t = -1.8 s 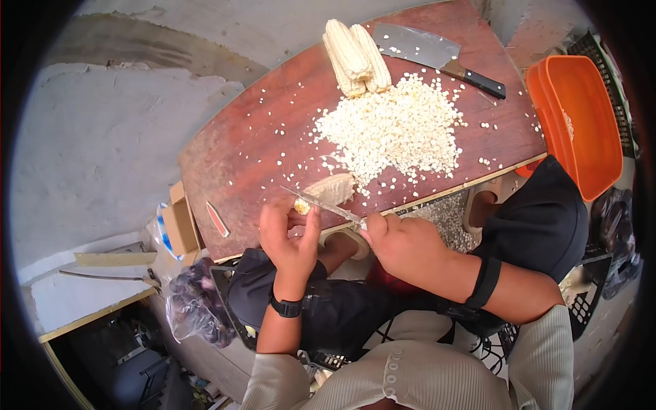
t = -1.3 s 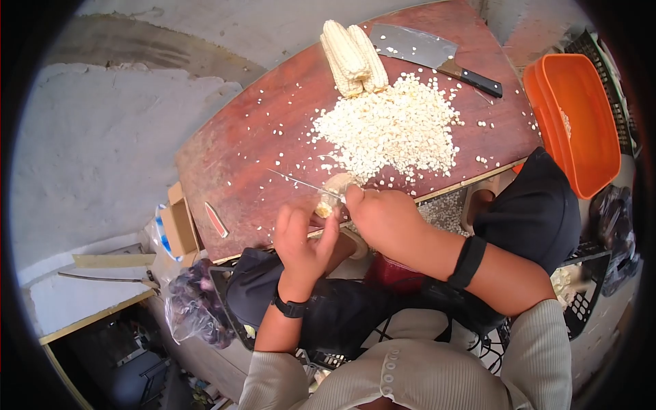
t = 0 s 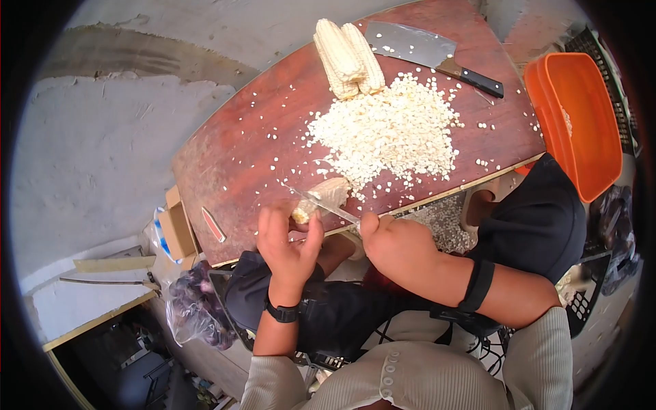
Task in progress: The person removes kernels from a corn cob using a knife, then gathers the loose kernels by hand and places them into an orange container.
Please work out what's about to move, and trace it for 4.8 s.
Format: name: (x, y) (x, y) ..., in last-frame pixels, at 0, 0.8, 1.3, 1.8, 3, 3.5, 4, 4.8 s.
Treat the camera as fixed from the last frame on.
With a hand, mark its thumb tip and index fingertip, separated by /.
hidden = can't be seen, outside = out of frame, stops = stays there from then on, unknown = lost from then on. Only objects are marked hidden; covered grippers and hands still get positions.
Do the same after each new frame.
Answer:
partly stripped corn cob: (323, 198) (329, 206) (324, 206) (322, 201) (323, 209) (325, 203) (317, 208) (333, 216)
small paring knife: (330, 208) (344, 164) (346, 216) (339, 209) (339, 211) (328, 197) (313, 185) (351, 212)
left hand: (315, 216)/(300, 205) (323, 218)/(306, 210) (319, 215)/(298, 209) (316, 210)/(299, 205) (328, 217)/(311, 212) (329, 207)/(314, 203) (327, 211)/(311, 206) (336, 218)/(322, 214)
right hand: (375, 235)/(381, 232) (360, 192)/(370, 190) (381, 238)/(390, 235) (375, 231)/(381, 227) (375, 234)/(385, 230) (363, 217)/(367, 210) (342, 203)/(353, 199) (390, 234)/(394, 228)

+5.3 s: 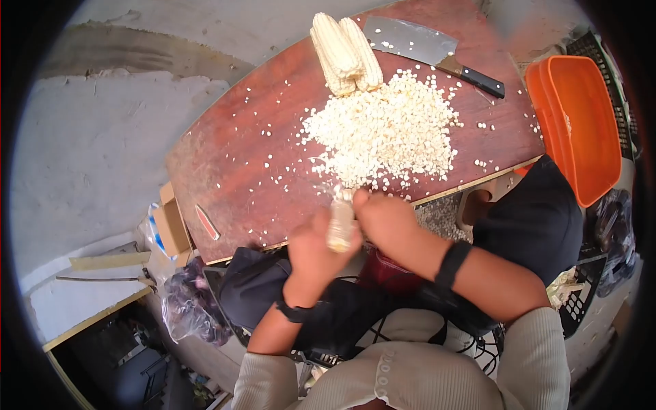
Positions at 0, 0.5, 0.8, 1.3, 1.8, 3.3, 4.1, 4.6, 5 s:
partly stripped corn cob: (341, 221) (317, 215) (312, 219) (316, 213) (315, 213) (309, 214) (315, 219) (310, 215) (300, 219)
small paring knife: (345, 192) (345, 177) (342, 214) (337, 203) (327, 186) (332, 189) (348, 205) (324, 188) (334, 183)
left hand: (353, 226)/(334, 219) (322, 220)/(311, 218) (318, 223)/(306, 219) (323, 218)/(313, 212) (327, 217)/(316, 209) (319, 216)/(309, 213) (324, 225)/(310, 215) (320, 220)/(307, 209) (304, 222)/(299, 218)
right hand: (370, 211)/(373, 204) (375, 201)/(377, 191) (382, 239)/(384, 230) (369, 222)/(372, 218) (354, 206)/(356, 199) (356, 207)/(361, 204) (376, 226)/(378, 219) (353, 209)/(354, 204) (347, 202)/(354, 197)

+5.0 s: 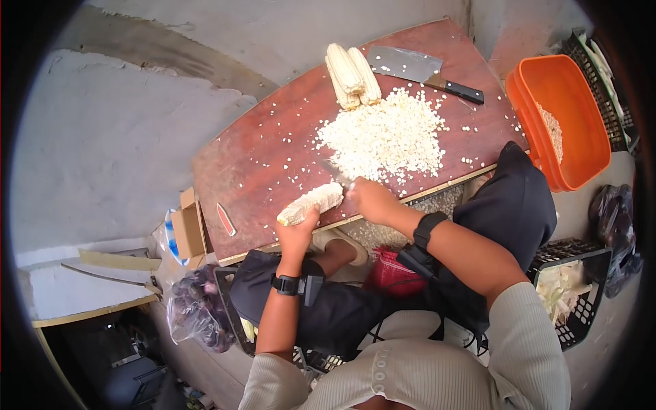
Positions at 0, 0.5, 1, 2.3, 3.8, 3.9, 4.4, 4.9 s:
partly stripped corn cob: (311, 204) (313, 205) (317, 204) (260, 198) (282, 194) (282, 194) (281, 191) (293, 194)
small paring knife: (341, 179) (355, 193) (337, 181) (338, 202) (363, 166) (364, 157) (332, 218) (351, 149)
left hand: (314, 206)/(310, 204) (316, 206)/(312, 205) (323, 207)/(316, 203) (260, 201)/(257, 196) (284, 199)/(272, 191) (286, 199)/(272, 190) (287, 196)/(271, 186) (298, 200)/(283, 188)
right hand: (351, 194)/(358, 193) (375, 209)/(377, 207) (362, 196)/(365, 193) (350, 217)/(355, 207) (384, 181)/(393, 177) (383, 177)/(392, 172) (351, 224)/(356, 215) (370, 170)/(376, 162)

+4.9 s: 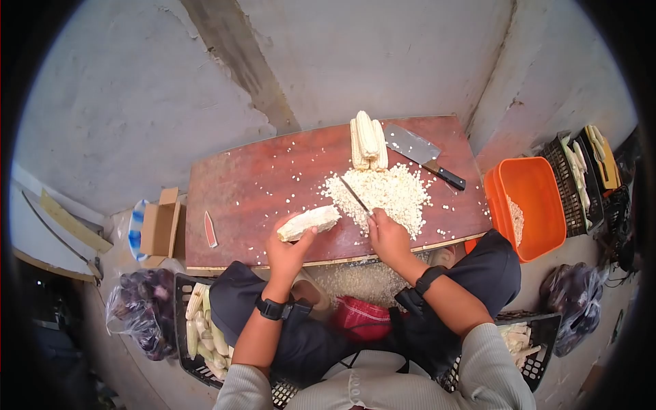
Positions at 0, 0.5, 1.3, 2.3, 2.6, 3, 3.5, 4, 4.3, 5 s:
partly stripped corn cob: (309, 222) (340, 229) (342, 221) (353, 223) (352, 224) (342, 228) stops
small paring knife: (359, 201) (356, 218) (350, 232) (340, 214) (360, 203) (352, 238) (346, 235) (328, 219) (337, 208) (351, 234)
left hand: (313, 228)/(299, 215) (341, 236)/(328, 220) (335, 232)/(323, 220) (352, 239)/(347, 224) (348, 237)/(340, 224) (336, 235)/(325, 226) (336, 235)/(324, 225) (343, 235)/(330, 226) (345, 234)/(330, 231) (343, 235)/(332, 225)
right hand: (370, 222)/(376, 217) (373, 242)/(377, 230) (369, 258)/(380, 257) (365, 238)/(369, 234) (369, 228)/(374, 231) (372, 263)/(378, 261) (370, 257)/(375, 254) (351, 239)/(356, 233) (352, 229)/(356, 227) (376, 257)/(379, 254)

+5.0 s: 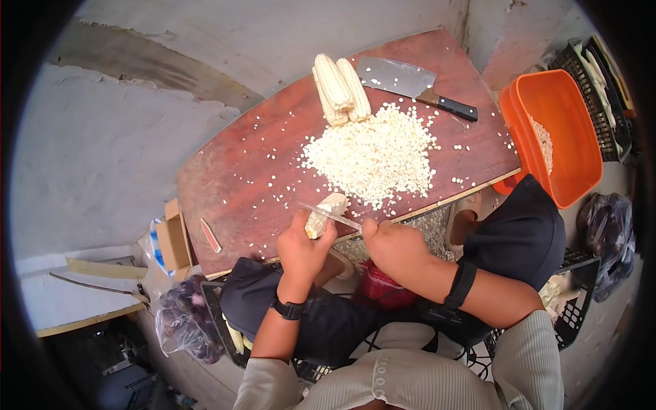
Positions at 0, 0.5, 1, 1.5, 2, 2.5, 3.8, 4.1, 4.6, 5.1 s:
partly stripped corn cob: (326, 214) (327, 214) (324, 218) (321, 215) (353, 225) (315, 225) (313, 225) (312, 227) (314, 224) (320, 225)
small paring knife: (337, 217) (313, 199) (343, 197) (340, 213) (345, 190) (347, 197) (321, 196) (345, 206) (341, 213) (331, 199)
left hand: (327, 222)/(312, 214) (336, 219)/(319, 215) (328, 224)/(310, 226) (330, 217)/(312, 220) (362, 233)/(346, 229) (317, 229)/(305, 229) (314, 228)/(306, 224) (310, 231)/(304, 230) (315, 228)/(305, 221) (326, 229)/(314, 218)
right hand: (374, 239)/(378, 234) (347, 214)/(352, 207) (357, 211)/(363, 206) (376, 234)/(378, 229) (364, 201)/(366, 195) (360, 212)/(370, 207) (346, 210)/(350, 206) (355, 221)/(363, 214) (372, 228)/(374, 224) (352, 209)/(353, 208)

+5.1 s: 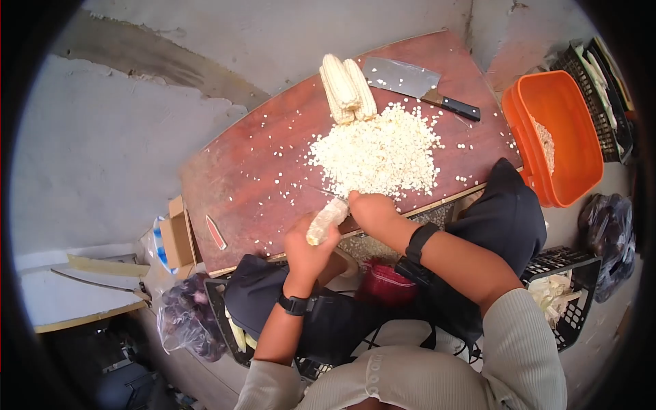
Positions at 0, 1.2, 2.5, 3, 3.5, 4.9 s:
partly stripped corn cob: (327, 220) (307, 225) (322, 215) (320, 213) (317, 216) (323, 209)
small paring knife: (337, 196) (346, 190) (326, 224) (304, 208) (323, 210) (320, 187)
left hand: (333, 224)/(321, 213) (307, 234)/(293, 218) (316, 226)/(301, 219) (316, 225)/(302, 219) (313, 224)/(299, 216) (330, 218)/(313, 219)
right hand: (358, 206)/(359, 205) (373, 212)/(380, 207) (364, 250)/(371, 245) (342, 229)/(346, 226) (344, 231)/(357, 225) (343, 204)/(354, 203)

